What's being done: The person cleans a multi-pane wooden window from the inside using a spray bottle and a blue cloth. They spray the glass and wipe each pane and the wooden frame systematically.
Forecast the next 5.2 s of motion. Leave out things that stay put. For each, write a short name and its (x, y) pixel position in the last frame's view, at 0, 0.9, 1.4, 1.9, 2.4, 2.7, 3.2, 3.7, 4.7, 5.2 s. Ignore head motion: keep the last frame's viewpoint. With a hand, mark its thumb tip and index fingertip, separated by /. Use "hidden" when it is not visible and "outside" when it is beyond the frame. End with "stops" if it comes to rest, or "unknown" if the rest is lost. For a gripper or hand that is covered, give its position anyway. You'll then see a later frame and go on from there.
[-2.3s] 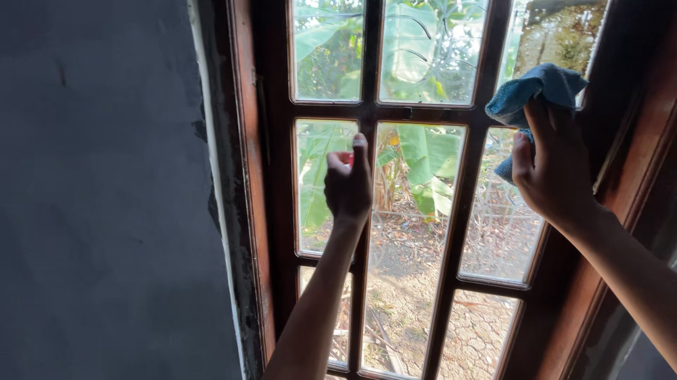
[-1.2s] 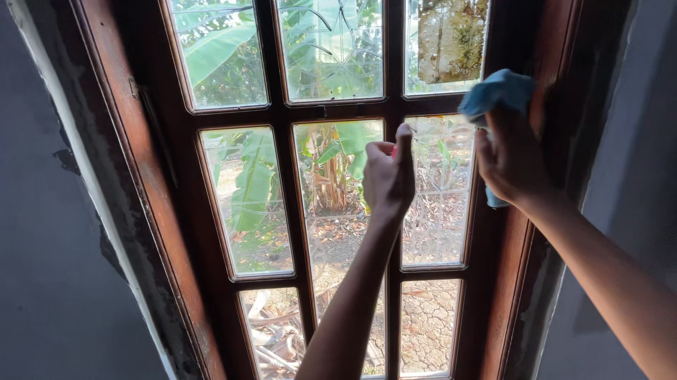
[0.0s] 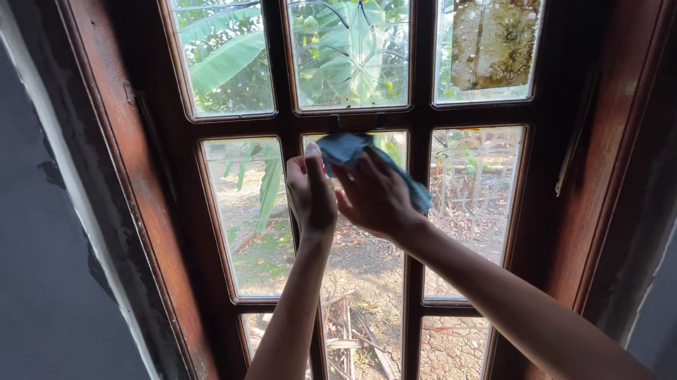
small clear spray bottle with red top: (320, 183) (306, 180) (319, 178) (399, 179) (415, 190) (388, 176) (367, 162) (361, 166) (262, 171) (261, 171)
blue cloth: (365, 164) (470, 176) (477, 259) (478, 192) (509, 151) (440, 142) (409, 32) (406, 54) (310, 119) (289, 90)
left hand: (309, 144)/(320, 166) (313, 137)/(306, 156) (328, 134)/(319, 155) (405, 140)/(395, 166) (416, 151)/(416, 177) (381, 137)/(390, 159) (355, 123)/(368, 140) (348, 126)/(359, 149) (240, 131)/(261, 153) (247, 128)/(260, 147)
right hand: (337, 196)/(334, 158) (470, 184)/(465, 192) (492, 204)/(473, 211) (510, 172)/(498, 168) (456, 163)/(474, 141) (407, 169)/(423, 143) (388, 51)/(393, 9) (386, 69)/(387, 31) (287, 164)/(271, 106) (267, 123)/(249, 68)

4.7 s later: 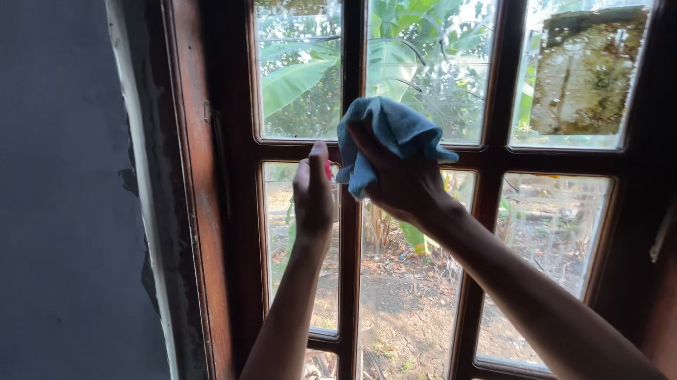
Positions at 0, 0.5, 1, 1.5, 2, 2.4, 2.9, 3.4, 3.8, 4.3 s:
small clear spray bottle with red top: (330, 186) (327, 186) (325, 174) (321, 165) (319, 153) (301, 133) (276, 153) (240, 201) (198, 214) (167, 153)
blue cloth: (387, 137) (369, 107) (368, 188) (352, 91) (338, 31) (316, 4) (328, 61) (297, 171) (246, 172) (243, 165)
left hand: (315, 144)/(329, 168) (323, 141)/(326, 162) (315, 135)/(325, 163) (310, 120)/(333, 147) (308, 110)/(311, 149) (277, 81)/(306, 117) (247, 96)/(276, 122) (220, 151)/(244, 176) (171, 164)/(198, 186) (116, 92)/(155, 134)
right hand: (355, 181)/(351, 121) (342, 138)/(332, 83) (350, 217)/(336, 167) (321, 117)/(319, 51) (305, 31)/outside (278, 5)/outside (312, 79)/(295, 17) (276, 189)/(260, 122) (220, 190)/(195, 124) (221, 181)/(203, 114)

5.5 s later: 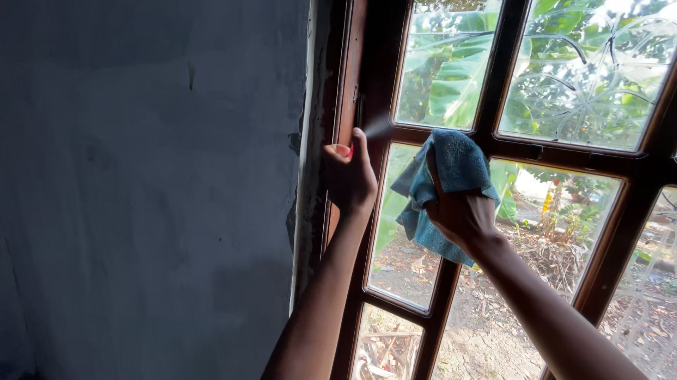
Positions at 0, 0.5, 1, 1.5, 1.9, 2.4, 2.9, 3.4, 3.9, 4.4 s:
small clear spray bottle with red top: (350, 168) (362, 153) (361, 150) (365, 147) (377, 152) (385, 156) (385, 145) (405, 153) (414, 154) (430, 154)
blue cloth: (446, 185) (403, 141) (398, 81) (402, 90) (414, 153) (419, 102) (429, 125) (479, 114) (454, 135) (492, 147)
left hand: (360, 130)/(345, 153) (368, 113)/(365, 137) (368, 109)/(367, 133) (370, 104)/(370, 133) (371, 110)/(372, 142) (380, 111)/(375, 149) (380, 102)/(373, 141) (406, 111)/(404, 135) (415, 114)/(419, 141) (437, 112)/(433, 137)
right hand: (428, 197)/(432, 146) (375, 150)/(375, 126) (381, 79)/(388, 79) (374, 104)/(388, 92) (401, 167)/(396, 131) (407, 105)/(411, 110) (421, 142)/(413, 112) (461, 139)/(478, 100) (433, 147)/(428, 110) (467, 166)/(496, 112)

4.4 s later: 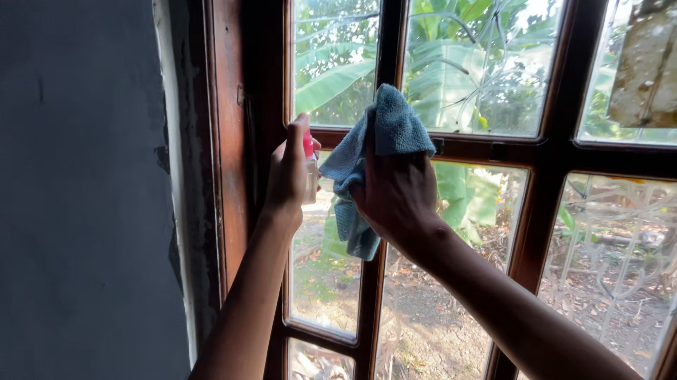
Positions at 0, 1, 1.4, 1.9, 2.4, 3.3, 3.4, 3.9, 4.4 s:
small clear spray bottle with red top: (310, 170) (336, 124) (325, 199) (350, 254) (346, 195) (337, 323) (339, 332) (339, 317) (346, 302)
blue cloth: (377, 156) (404, 52) (417, 159) (435, 252) (458, 233) (450, 243) (449, 246) (418, 206) (399, 295)
left hand: (304, 118)/(316, 148) (330, 65)/(345, 105) (316, 148)/(328, 181) (343, 213)/(355, 240) (349, 153)/(355, 181) (346, 292)/(341, 305) (351, 305)/(345, 319) (345, 283)/(349, 303) (333, 268)/(343, 284)
right hand: (354, 181)/(374, 114) (375, 72)/outside (389, 189)/(400, 107) (434, 288)/(416, 229) (459, 257)/(452, 218) (463, 271)/(462, 212) (459, 270)/(461, 209) (393, 215)/(392, 168) (384, 315)/(382, 267)

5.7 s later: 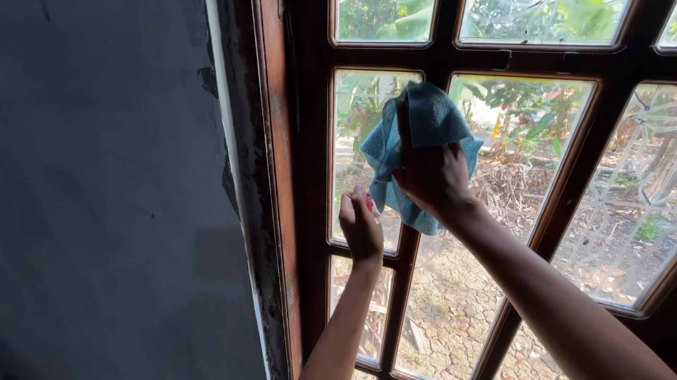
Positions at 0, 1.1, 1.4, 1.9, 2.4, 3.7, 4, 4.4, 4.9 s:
small clear spray bottle with red top: (369, 214) (363, 228) (365, 219) (433, 171) (542, 169) (518, 223) (499, 262) (514, 259) (523, 247)
blue cloth: (417, 142) (409, 185) (420, 123) (458, 245) (603, 251) outside outside (643, 197) (641, 199)
left hand: (355, 185)/(368, 203) (348, 200)/(359, 214) (350, 190)/(363, 207) (428, 126)/(433, 146) (574, 118)/(547, 142) (540, 191)/(515, 207) (522, 234)/(499, 248) (533, 231)/(513, 246) (532, 217)/(519, 232)
right hand: (397, 171)/(405, 103) (394, 193)/(396, 145) (407, 134)/(410, 70) (447, 248)/(434, 217) (574, 258)/(616, 216) (657, 263)/outside (645, 270)/outside (598, 195)/(650, 140) (572, 205)/(663, 142)

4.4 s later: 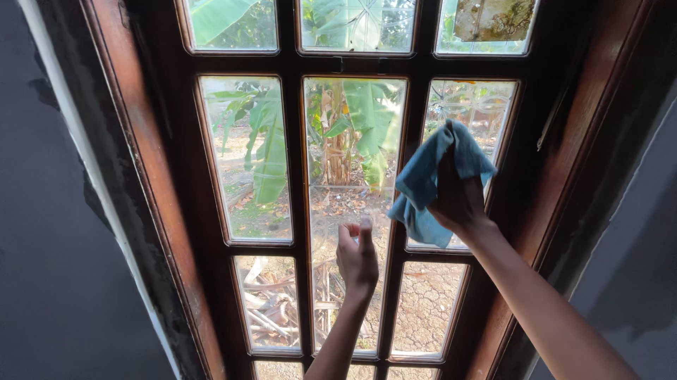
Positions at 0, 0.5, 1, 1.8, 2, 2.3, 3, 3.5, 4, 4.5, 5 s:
small clear spray bottle with red top: (360, 245) (363, 234) (359, 222) (356, 221) (358, 222) (360, 225) (362, 227) (362, 226) (360, 228) (368, 259) (399, 295)
blue cloth: (439, 179) (433, 181) (414, 211) (397, 235) (402, 242) (408, 203) (399, 260) (405, 222) (404, 184) (404, 287) (498, 303)
left hand: (366, 219)/(362, 234) (361, 208)/(363, 221) (352, 193)/(356, 209) (347, 189)/(352, 206) (349, 190)/(354, 209) (351, 190)/(357, 209) (352, 191)/(357, 211) (352, 192)/(356, 211) (349, 195)/(356, 210) (361, 229)/(365, 249) (401, 263)/(401, 283)
right hand: (415, 182)/(434, 136) (395, 193)/(436, 137) (398, 215)/(393, 180) (380, 246)/(392, 218) (384, 256)/(398, 225) (396, 210)/(402, 172) (392, 271)/(389, 242) (397, 233)/(394, 195) (393, 194)/(395, 151) (397, 297)/(394, 266) (481, 307)/(499, 274)

